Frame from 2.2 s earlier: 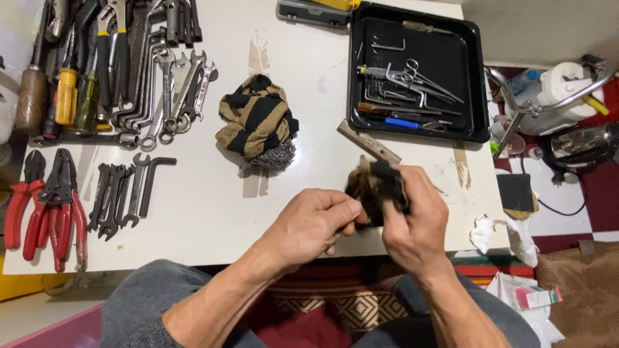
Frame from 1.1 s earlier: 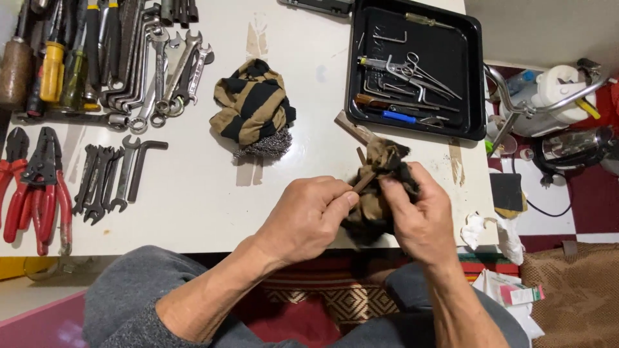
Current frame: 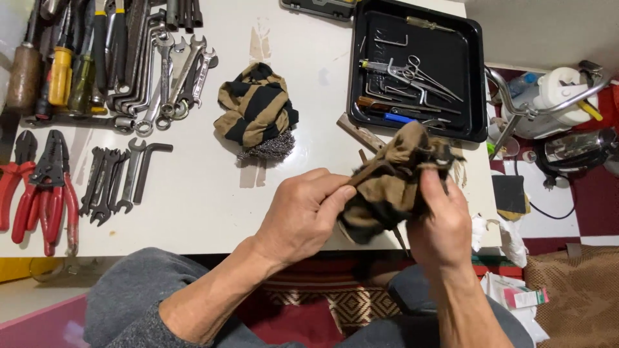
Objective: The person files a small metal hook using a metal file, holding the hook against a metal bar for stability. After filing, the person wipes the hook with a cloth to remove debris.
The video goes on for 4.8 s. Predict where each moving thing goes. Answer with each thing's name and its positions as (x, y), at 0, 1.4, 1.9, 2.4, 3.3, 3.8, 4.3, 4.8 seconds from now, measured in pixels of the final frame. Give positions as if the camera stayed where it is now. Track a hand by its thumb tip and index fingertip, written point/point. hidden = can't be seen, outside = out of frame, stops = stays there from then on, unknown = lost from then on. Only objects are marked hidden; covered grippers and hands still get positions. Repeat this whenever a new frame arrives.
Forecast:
L-shaped metal hook (hex key): (360, 176) hidden (364, 163) (363, 191) hidden hidden hidden (368, 167)
dirty black and tan striped cloth: (395, 184) (382, 170) (413, 165) (375, 176) (383, 212) (380, 202) (381, 192) (412, 189)
left hand: (348, 185)/(359, 190) (362, 195)/(360, 222) (353, 178)/(362, 197) (353, 175)/(367, 191) (360, 188)/(368, 206) (362, 188)/(369, 217) (362, 200)/(361, 213) (357, 184)/(366, 206)
right hand: (425, 160)/(398, 162) (373, 190)/(365, 165) (456, 175)/(430, 135) (386, 176)/(374, 153) (365, 179)/(390, 184) (374, 174)/(375, 175) (383, 174)/(386, 184) (450, 160)/(436, 149)

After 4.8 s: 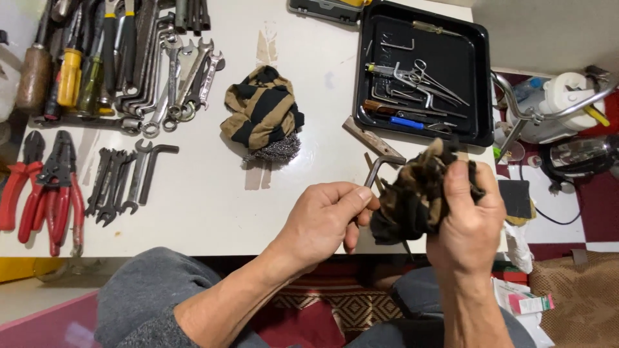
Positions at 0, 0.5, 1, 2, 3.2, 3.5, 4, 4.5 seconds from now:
L-shaped metal hook (hex key): (373, 173) (383, 185) (373, 176) (322, 143) (208, 105) (218, 118) (234, 140) (251, 162)
dirty black and tan striped cloth: (418, 195) (397, 216) (412, 172) (335, 193) (285, 143) (283, 151) (266, 163) (286, 183)
left hand: (362, 190)/(371, 212) (373, 198)/(377, 218) (363, 189)/(366, 215) (315, 163)/(333, 173) (213, 124)/(234, 135) (233, 154)/(252, 175) (243, 165)/(256, 193) (238, 177)/(252, 197)
right hand: (456, 167)/(442, 156) (424, 166)/(409, 170) (399, 169)/(399, 163) (346, 190)/(333, 158) (319, 166)/(313, 147) (309, 125)/(302, 95) (273, 131)/(259, 130) (293, 115)/(283, 127)

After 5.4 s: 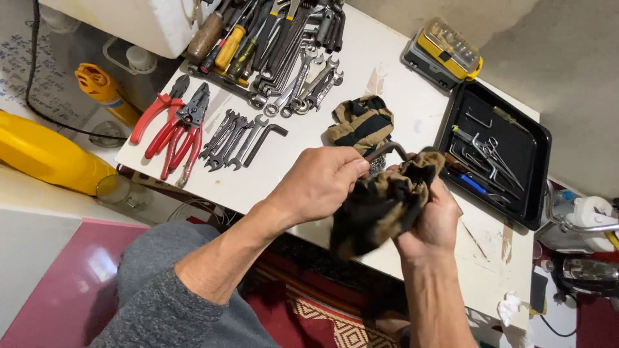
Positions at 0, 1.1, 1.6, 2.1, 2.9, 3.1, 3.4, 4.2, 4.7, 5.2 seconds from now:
L-shaped metal hook (hex key): (375, 155) (384, 161) (394, 160) (389, 158) (380, 155) (394, 151) hidden hidden (384, 161) (389, 162)
dirty black and tan striped cloth: (385, 203) (393, 187) (399, 188) (374, 184) (371, 201) (379, 197) (369, 197) (366, 192) (361, 205) (364, 206)
left hand: (359, 162)/(358, 184) (371, 184)/(369, 184) (370, 197)/(337, 158) (375, 165)/(381, 183) (365, 191)/(383, 166) (367, 198)/(380, 190) (367, 192)/(371, 190) (362, 197)/(363, 193) (365, 199)/(371, 181) (364, 199)/(372, 191)
right hand: (431, 163)/(414, 161) (445, 158)/(446, 154) (450, 167)/(451, 162) (370, 202)/(381, 182) (381, 178)/(388, 165) (378, 172)/(390, 156) (370, 175)/(379, 167) (375, 164)/(379, 157) (369, 177)/(373, 168) (376, 172)/(382, 165)

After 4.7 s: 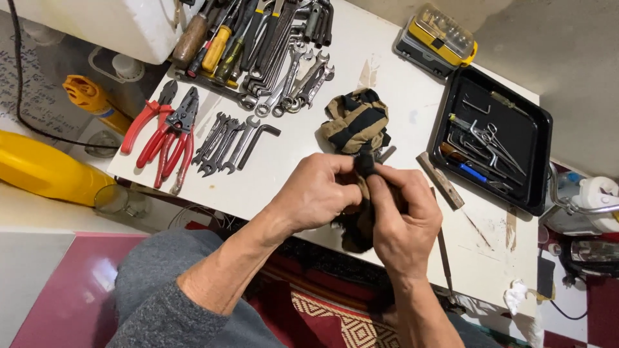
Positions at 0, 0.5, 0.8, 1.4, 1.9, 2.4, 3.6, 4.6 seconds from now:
L-shaped metal hook (hex key): (383, 157) (388, 157) (372, 165) (364, 173) (366, 171) (370, 169) hidden (373, 179)
dirty black and tan striped cloth: (362, 203) (365, 204) (403, 177) (371, 202) (387, 230) (388, 187) (367, 203) (394, 220)
left hand: (365, 196)/(371, 178) (364, 197)/(373, 188) (367, 185)/(371, 169) (358, 178)/(365, 172) (361, 179)/(375, 168) (357, 167)/(363, 186) (347, 182)/(353, 199) (356, 177)/(364, 181)
right hand: (368, 175)/(372, 164) (375, 169)/(381, 161) (441, 157)/(441, 141) (397, 161)/(398, 145) (396, 171)/(389, 171) (398, 165)/(398, 160) (374, 200)/(377, 186) (409, 182)/(398, 182)

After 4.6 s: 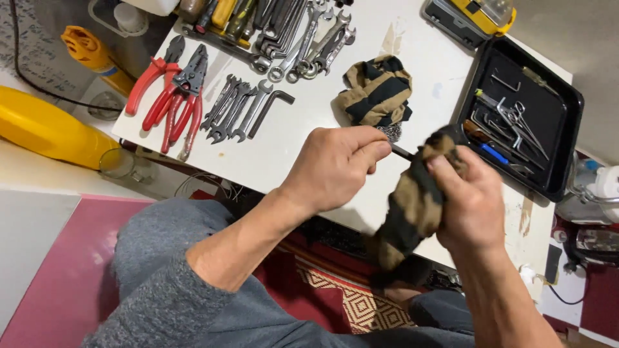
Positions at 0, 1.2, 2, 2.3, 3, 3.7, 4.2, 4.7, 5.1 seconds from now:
L-shaped metal hook (hex key): (399, 152) (383, 150) (383, 163) (383, 168) (385, 149) (390, 129) (383, 129) (349, 165) (353, 167)
dirty black and tan striped cloth: (416, 198) (434, 169) (388, 211) (391, 197) (403, 167) (409, 159) (416, 161) (413, 154) (407, 156)
left hand: (381, 149)/(389, 154) (367, 146)/(364, 174) (375, 160)/(379, 166) (372, 165)/(370, 185) (374, 153)/(382, 153) (374, 141)/(383, 136) (363, 141)/(369, 134) (359, 146)/(369, 143) (360, 152)/(368, 151)
right hand: (437, 158)/(424, 158) (463, 142)/(444, 134) (401, 173)/(399, 173) (400, 181)/(410, 161) (431, 128)/(452, 113) (415, 133)/(430, 113) (447, 139)/(454, 130) (447, 129)/(444, 126) (422, 128)/(433, 123)

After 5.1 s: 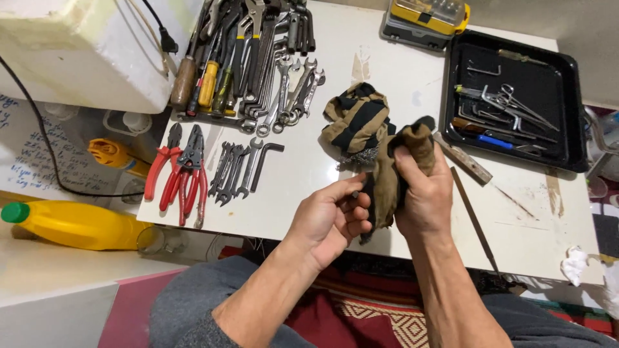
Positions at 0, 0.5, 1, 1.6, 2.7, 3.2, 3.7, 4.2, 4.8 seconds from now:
L-shaped metal hook (hex key): (352, 196) (345, 185) (349, 189) (371, 175) (379, 188) (359, 183) (375, 183) (369, 168) (366, 174)
dirty black and tan striped cloth: (391, 176) (395, 178) (391, 170) (403, 179) (398, 214) (385, 200) (383, 193) (400, 180) (388, 167)
left hand: (352, 183)/(361, 178) (361, 179)/(370, 205) (367, 189)/(376, 208) (359, 185)/(370, 199) (363, 198)/(373, 190) (368, 187)/(379, 195) (366, 195)/(372, 185) (359, 178)/(366, 173) (351, 179)/(361, 178)
right hand: (394, 149)/(402, 142) (397, 148)/(413, 138) (386, 155)/(397, 142) (425, 128)/(425, 137) (400, 167)/(397, 175) (394, 185)/(392, 171) (391, 170)/(393, 158) (421, 162)/(429, 143) (395, 159)/(412, 135)

